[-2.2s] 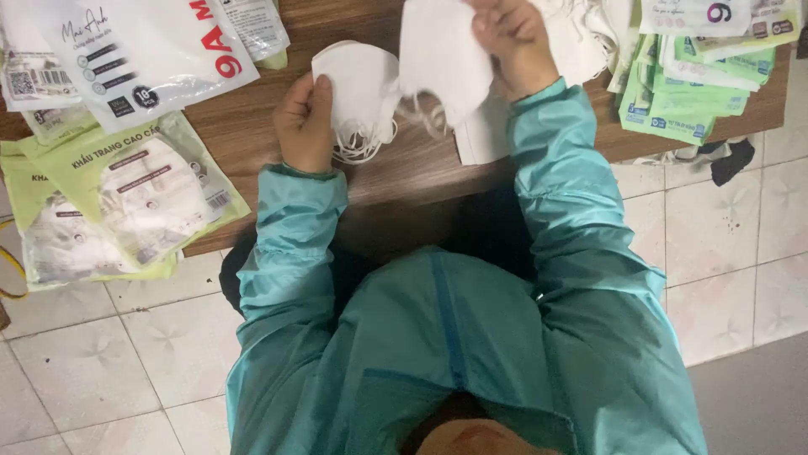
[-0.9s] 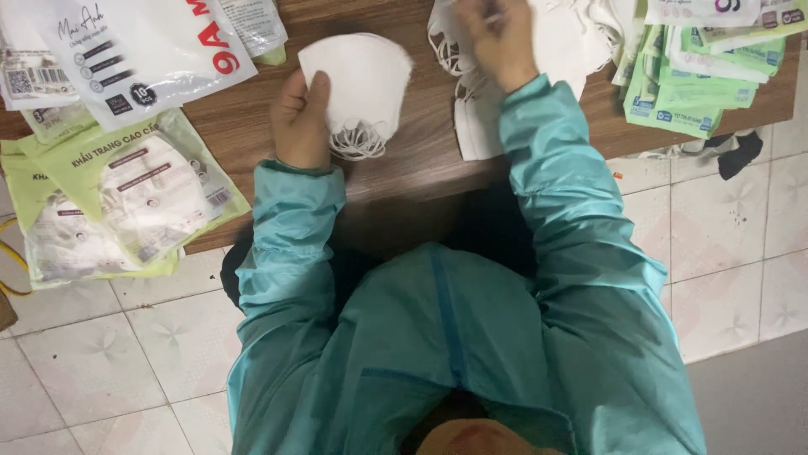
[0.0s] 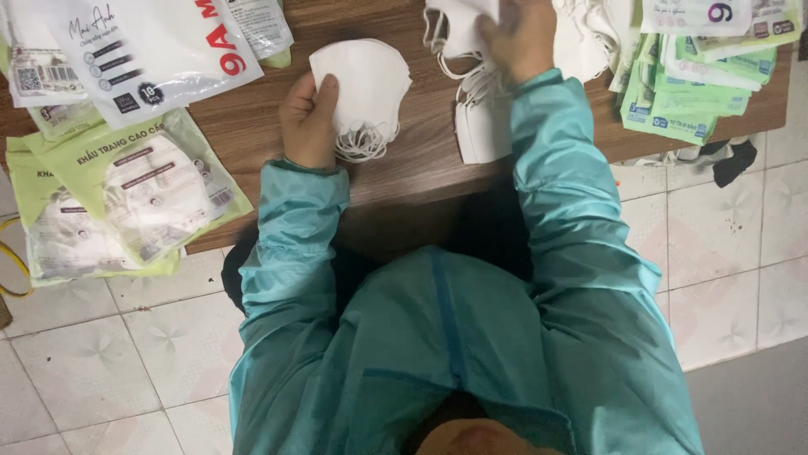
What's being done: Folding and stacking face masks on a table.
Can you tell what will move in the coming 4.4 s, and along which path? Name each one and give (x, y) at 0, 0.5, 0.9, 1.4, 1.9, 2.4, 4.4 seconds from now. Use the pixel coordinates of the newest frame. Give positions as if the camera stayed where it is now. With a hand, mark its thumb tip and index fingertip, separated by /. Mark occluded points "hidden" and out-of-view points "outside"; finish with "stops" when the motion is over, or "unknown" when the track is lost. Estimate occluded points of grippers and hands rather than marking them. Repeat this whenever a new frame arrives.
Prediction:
stack of white face masks: (362, 88) (369, 101) (375, 107) (366, 94) (364, 86) (339, 80) (401, 67)
white folded face mask: (462, 25) (400, 91) (387, 104) (370, 89) hidden hidden hidden
white folded face mask: hidden hidden hidden (479, 15) (446, 22) (352, 79) hidden
left hand: (332, 78)/(336, 63) (351, 82)/(359, 69) (358, 89)/(355, 66) (329, 79)/(313, 37) (332, 80)/(337, 61) (297, 67)/(298, 56) (359, 34)/(368, 29)
right hand: (479, 14)/outside (407, 91)/(406, 82) (403, 81)/(404, 75) (491, 22)/outside (463, 13)/outside (395, 57)/(399, 41) (447, 39)/outside

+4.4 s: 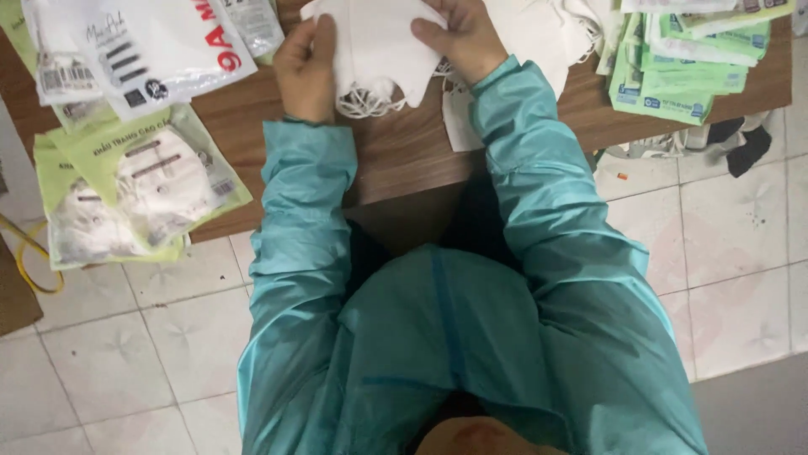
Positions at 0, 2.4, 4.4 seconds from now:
stack of white face masks: (369, 51) (367, 65) (362, 72)
left hand: (325, 19)/(336, 17) (330, 39)/(340, 32) (335, 42)/(345, 36)
right hand: (410, 22)/outside outside (433, 5)/outside

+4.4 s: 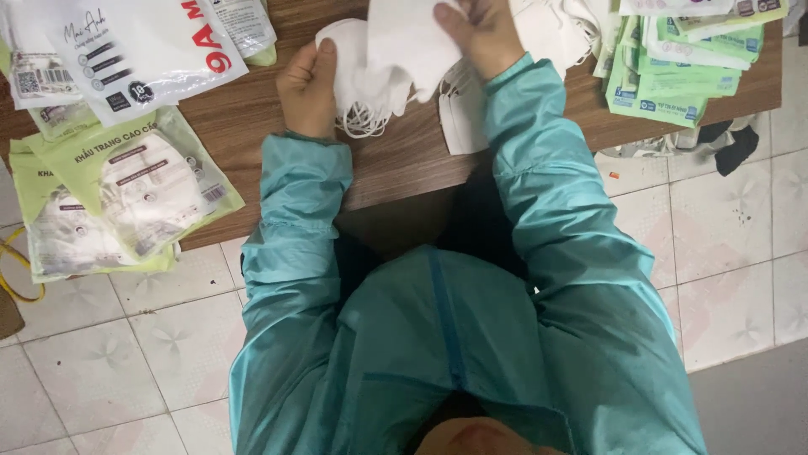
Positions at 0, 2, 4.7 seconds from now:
stack of white face masks: (356, 73) (373, 72) (365, 70)
left hand: (328, 43)/(339, 36) (335, 44)/(342, 38) (351, 44)/(356, 34)
right hand: (430, 5)/outside outside outside

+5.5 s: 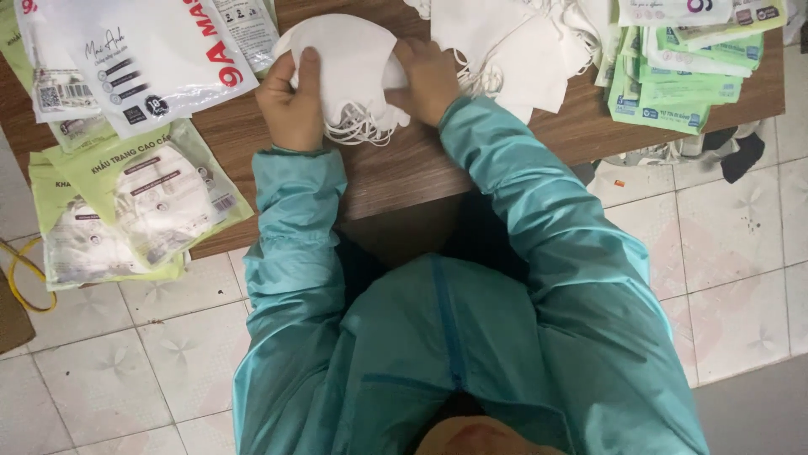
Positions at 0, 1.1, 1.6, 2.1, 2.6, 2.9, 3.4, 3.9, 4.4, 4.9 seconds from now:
stack of white face masks: (347, 71) (347, 71) (346, 71) (328, 68) (368, 87) (365, 87) (353, 77) (338, 73) (370, 92) (377, 93)
white folded face mask: hidden (412, 58) (420, 47) (413, 41) (382, 79) (377, 80) (358, 74) hidden hidden hidden
white folded face mask: hidden hidden hidden hidden hidden hidden (417, 51) (408, 46) (382, 80) (387, 91)
left hand: (310, 50)/(315, 41) (318, 53)/(322, 45) (318, 54)/(326, 48) (308, 54)/(314, 45) (344, 63)/(355, 62) (341, 63)/(350, 63) (324, 56)/(336, 72) (322, 58)/(327, 79) (353, 67)/(357, 64) (332, 58)/(351, 69)
right hand: (388, 95)/(391, 47) (423, 37)/(423, 23) (446, 38)/(439, 18) outside (404, 50)/(408, 49) (406, 44)/(411, 42) (426, 62)/(434, 15) (426, 23)/outside (392, 64)/(398, 61) (399, 69)/(400, 63)

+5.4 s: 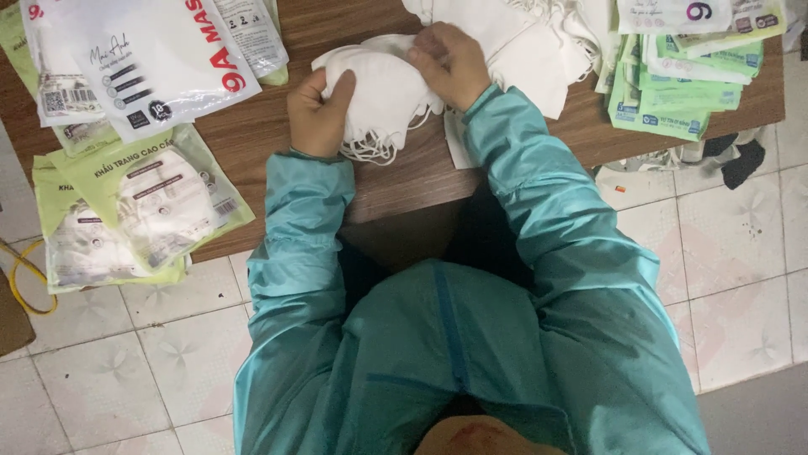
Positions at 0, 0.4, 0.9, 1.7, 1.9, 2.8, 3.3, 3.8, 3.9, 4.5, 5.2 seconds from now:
stack of white face masks: (375, 99) (375, 99) (381, 102) (349, 77) (347, 79) (368, 95) (357, 87) (363, 79) (368, 80) (361, 84) (351, 80)
white folded face mask: (401, 51) (417, 55) (415, 45) (449, 14) (433, 29) (374, 89) (359, 81) hidden hidden hidden hidden
left hand: (351, 74)/(356, 66) (349, 74)/(351, 64) (362, 82)/(363, 74) (317, 65)/(325, 71) (315, 63)/(323, 59) (351, 71)/(327, 37) (337, 75)/(344, 59) (341, 68)/(341, 54) (345, 67)/(344, 55) (340, 72)/(340, 60) (331, 68)/(331, 55)
right hand: (406, 55)/(415, 44) (426, 73)/(432, 21) (445, 31)/(443, 20) outside (456, 1)/outside (386, 78)/(391, 51) (415, 38)/(418, 26) (412, 58)/(421, 23) (415, 57)/(420, 23) (444, 37)/(439, 18) (446, 51)/(452, 22)

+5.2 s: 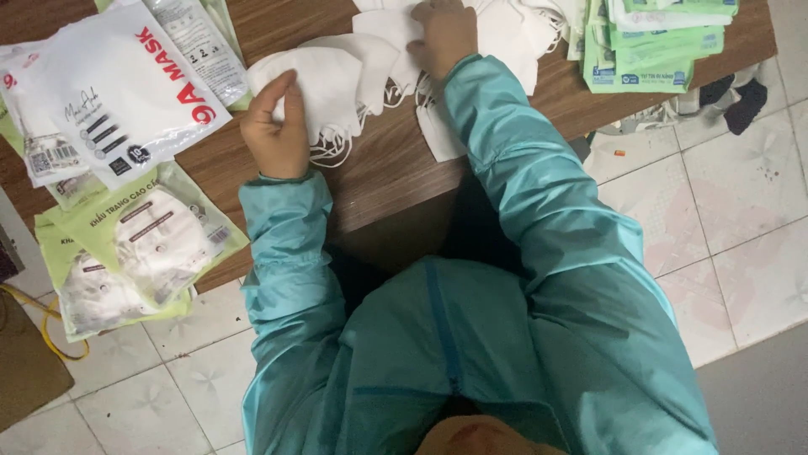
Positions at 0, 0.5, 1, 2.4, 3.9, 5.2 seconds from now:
white folded face mask: (369, 61) (369, 61) (369, 61) (370, 60) (339, 81) (323, 92)
left hand: (294, 86)/(292, 73) (297, 86)/(295, 74) (296, 86)/(295, 74) (297, 85)/(296, 72) (272, 74)/(295, 64) (250, 78)/(265, 65)
right hand: (412, 47)/(413, 16) (412, 46)/(415, 18) (418, 50)/(413, 24) (379, 53)/(372, 29) (363, 52)/(366, 50) (366, 45)/(368, 49)

